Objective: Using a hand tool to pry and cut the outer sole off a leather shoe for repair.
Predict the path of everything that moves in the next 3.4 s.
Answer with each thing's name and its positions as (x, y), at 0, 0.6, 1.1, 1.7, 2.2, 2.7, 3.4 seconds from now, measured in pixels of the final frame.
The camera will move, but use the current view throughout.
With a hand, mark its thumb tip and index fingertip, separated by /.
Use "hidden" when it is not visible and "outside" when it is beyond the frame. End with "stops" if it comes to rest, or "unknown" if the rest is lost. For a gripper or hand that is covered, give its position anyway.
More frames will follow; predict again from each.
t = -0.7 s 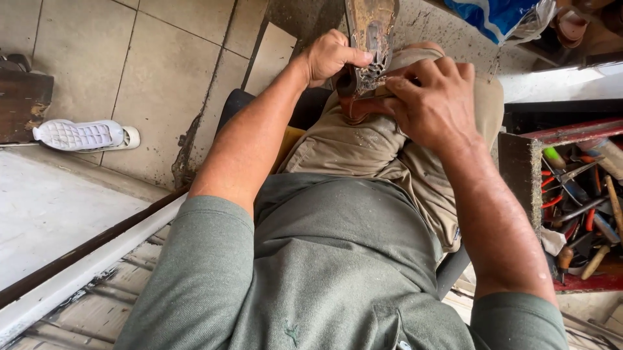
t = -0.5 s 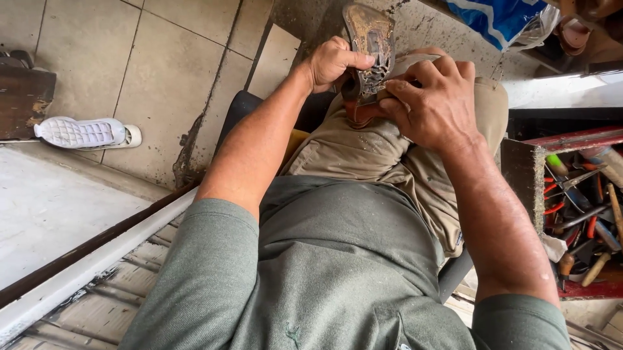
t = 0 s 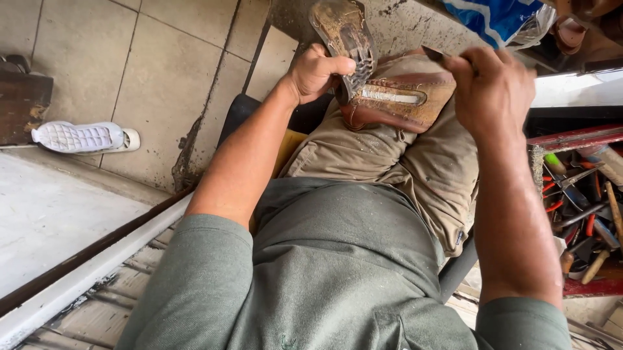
worn dark outer sole: (348, 41) (305, 84) (292, 109) (296, 137) (284, 139) (275, 116) (267, 145)
brown leather shoe: (397, 100) (415, 109) (424, 104) (424, 105) (422, 106) (410, 112) (407, 119)
short cobbler's knife: (441, 58) (414, 120) (371, 111) (363, 116) (368, 121) (373, 133) (381, 153)
left hand: (354, 70)/(341, 73) (357, 129)/(368, 87) (350, 149)/(347, 97) (348, 160)/(336, 112) (339, 157)/(326, 110) (323, 136)/(308, 89) (332, 161)/(320, 121)
right hand: (447, 57)/(463, 67) (425, 131)/(426, 117) (377, 125)/(375, 122) (371, 124)/(370, 118) (376, 131)/(378, 129) (381, 146)/(380, 134) (388, 167)/(388, 157)

